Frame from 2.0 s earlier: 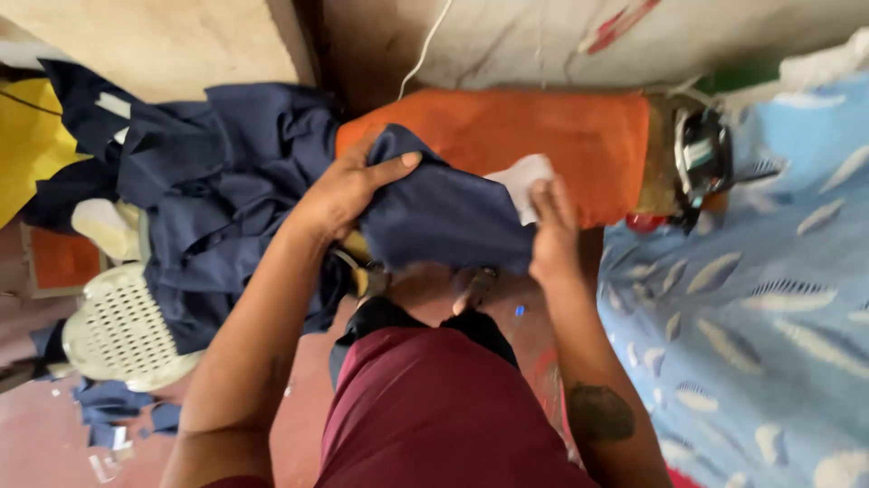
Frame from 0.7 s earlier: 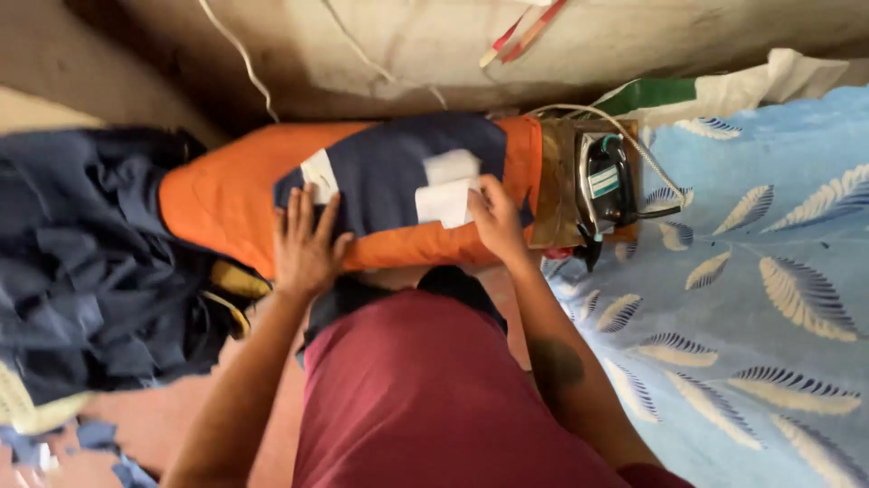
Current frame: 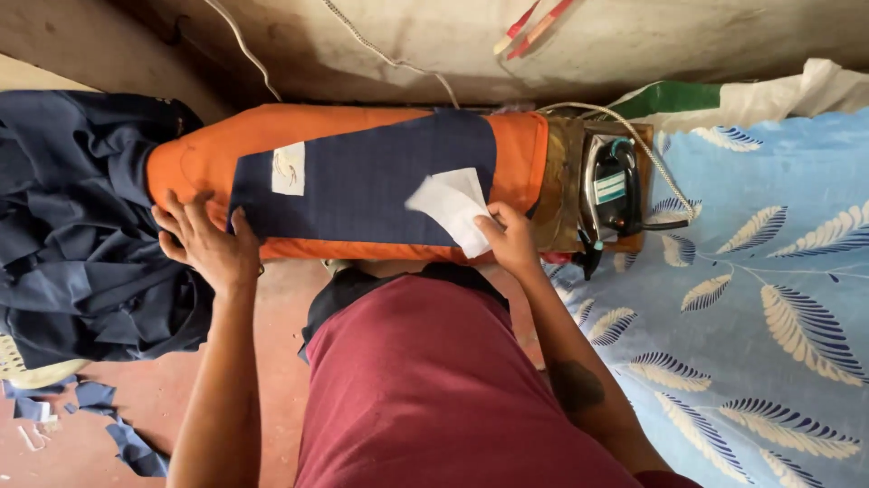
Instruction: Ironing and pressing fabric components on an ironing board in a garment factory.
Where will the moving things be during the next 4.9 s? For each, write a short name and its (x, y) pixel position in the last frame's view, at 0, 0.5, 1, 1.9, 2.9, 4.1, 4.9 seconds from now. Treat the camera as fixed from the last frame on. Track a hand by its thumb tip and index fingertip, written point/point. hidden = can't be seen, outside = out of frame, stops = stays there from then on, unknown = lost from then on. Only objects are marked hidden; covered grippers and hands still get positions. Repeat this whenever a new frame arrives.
white interfacing rectangle: (451, 214) (409, 221) (405, 205) (399, 223) (406, 207) (400, 208) (395, 210)
bunch of white interfacing pieces: (459, 187) (387, 191) (385, 179) (309, 206) (349, 221) (371, 249) (352, 251)
left hand: (244, 216)/(211, 197) (384, 217)/(381, 203) (362, 212)/(355, 199) (295, 193)/(282, 187) (361, 215)/(344, 210) (383, 241)/(382, 217) (362, 246)/(358, 209)
right hand: (475, 220)/(482, 215) (426, 217)/(424, 207) (433, 188)/(431, 183) (415, 226)/(423, 202) (431, 202)/(429, 184) (439, 229)/(429, 216) (442, 245)/(425, 231)

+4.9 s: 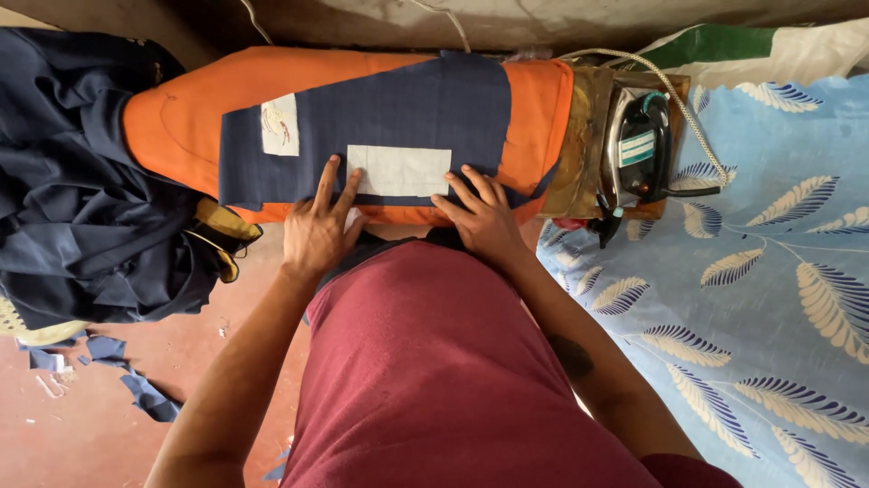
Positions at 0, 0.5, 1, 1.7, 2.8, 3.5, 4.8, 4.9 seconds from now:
bunch of white interfacing pieces: (353, 218) (350, 219) (392, 241) (338, 318) (277, 295) (314, 325) (277, 316) (273, 320)
black and chrome clothes iron: (638, 149) (638, 149) (637, 151) (495, 177) (432, 179) (432, 179) (416, 173) (412, 175)
left hand: (364, 213)/(359, 172) (362, 215)/(360, 173) (404, 234)/(399, 199) (331, 308)/(326, 308) (268, 295)/(266, 297) (309, 324)/(312, 322) (270, 309)/(265, 307) (269, 306)/(265, 304)
right hand: (450, 212)/(432, 197) (451, 213)/(437, 196) (636, 135)/(663, 116) (484, 190)/(501, 167) (439, 134)/(448, 114) (537, 5)/outside (385, 181)/(412, 166) (385, 184)/(413, 171)

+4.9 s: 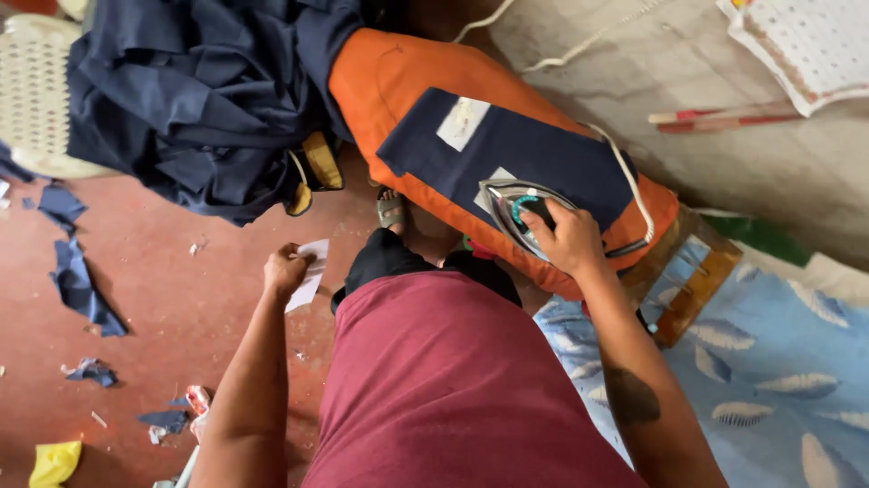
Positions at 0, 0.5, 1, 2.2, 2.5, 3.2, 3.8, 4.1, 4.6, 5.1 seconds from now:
bunch of white interfacing pieces: (308, 271) (304, 265) (308, 273) (386, 346) (396, 356) (399, 342) (405, 362) (399, 347) (398, 372) (344, 324)
black and chrome clothes iron: (530, 217) (517, 214) (514, 215) (521, 209) (548, 227) (551, 234) (507, 217) (503, 219) (548, 253) (507, 205)
left hand: (314, 257)/(307, 253) (307, 260)/(303, 257) (313, 265)/(307, 261) (386, 337)/(371, 335) (395, 345)/(385, 344) (399, 333)/(389, 333) (403, 350)/(396, 351) (397, 336)/(387, 335) (399, 358)/(388, 360) (343, 310)/(331, 303)
right hand: (524, 216)/(543, 216) (507, 218)/(530, 219) (502, 215)/(517, 209) (520, 192)/(527, 193) (546, 216)/(552, 217) (556, 229)/(563, 232) (500, 210)/(509, 209) (498, 220)/(507, 210) (547, 251)/(561, 253) (510, 187)/(513, 191)

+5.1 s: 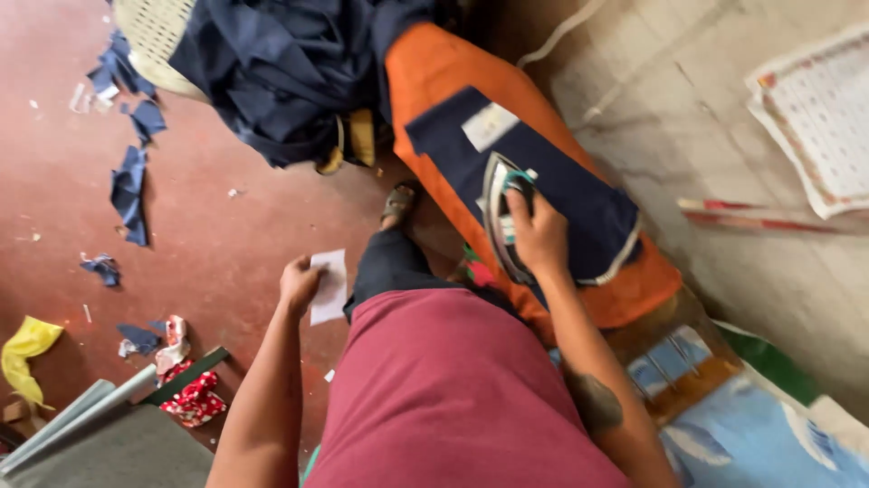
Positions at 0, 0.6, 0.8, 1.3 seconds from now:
bunch of white interfacing pieces: (327, 286) (281, 41) (275, 38) (297, 94)
crumpled navy garments: (292, 75) (292, 75) outside outside
left hand: (331, 271)/(324, 263) outside outside (292, 65)/(291, 72)
right hand: (513, 188)/(517, 198) (530, 192)/(520, 215) stops

